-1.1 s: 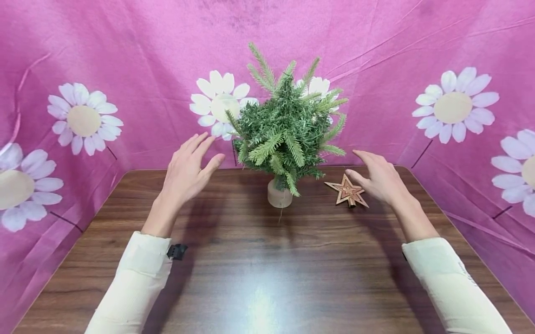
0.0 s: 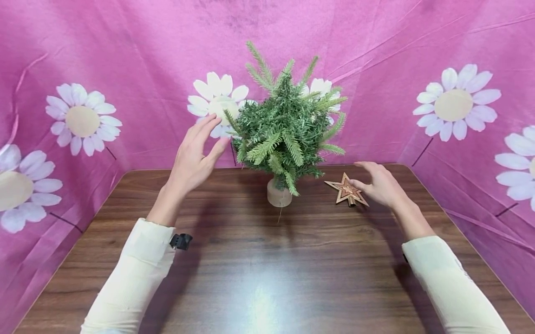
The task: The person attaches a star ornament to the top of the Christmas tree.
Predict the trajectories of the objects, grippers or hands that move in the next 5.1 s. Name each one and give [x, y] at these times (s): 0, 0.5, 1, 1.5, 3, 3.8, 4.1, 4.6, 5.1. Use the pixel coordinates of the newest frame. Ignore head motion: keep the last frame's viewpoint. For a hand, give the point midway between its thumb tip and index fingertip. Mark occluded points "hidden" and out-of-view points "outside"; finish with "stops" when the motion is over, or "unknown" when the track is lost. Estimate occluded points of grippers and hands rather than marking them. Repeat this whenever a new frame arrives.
gold star tree topper: [347, 189] [347, 189] [347, 189] [347, 189] [346, 191] [348, 188] [351, 179] [352, 173] [355, 162]
left hand: [228, 126] [232, 119] [241, 112] [261, 106] [284, 116] [282, 115] [282, 116] [281, 118] [280, 120]
right hand: [361, 173] [361, 178] [360, 181] [360, 186] [362, 197] [362, 197] [366, 186] [368, 180] [372, 169]

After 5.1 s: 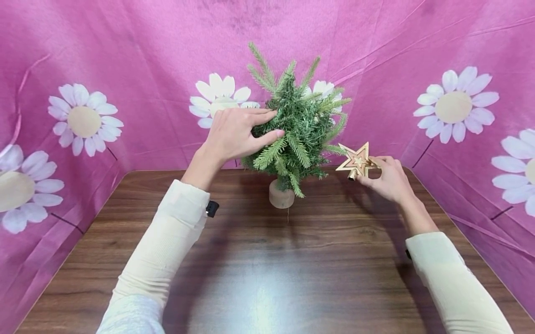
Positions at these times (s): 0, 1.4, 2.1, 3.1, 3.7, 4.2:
gold star tree topper: [357, 161] [360, 135] [363, 123] [361, 104] [348, 95] [344, 89]
right hand: [372, 168] [373, 143] [379, 132] [373, 113] [362, 104] [355, 98]

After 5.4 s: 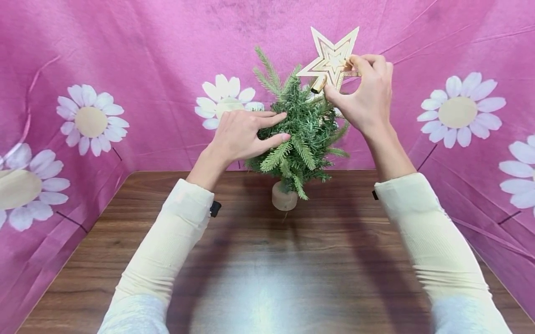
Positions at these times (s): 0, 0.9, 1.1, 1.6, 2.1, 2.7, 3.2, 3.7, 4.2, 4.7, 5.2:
gold star tree topper: [332, 61] [322, 54] [321, 53] [315, 54] [314, 54] [307, 56] [301, 59] [296, 60] stops
right hand: [344, 69] [332, 63] [329, 63] [324, 64] [324, 63] [321, 62] [317, 62] [315, 61] [312, 61] stops

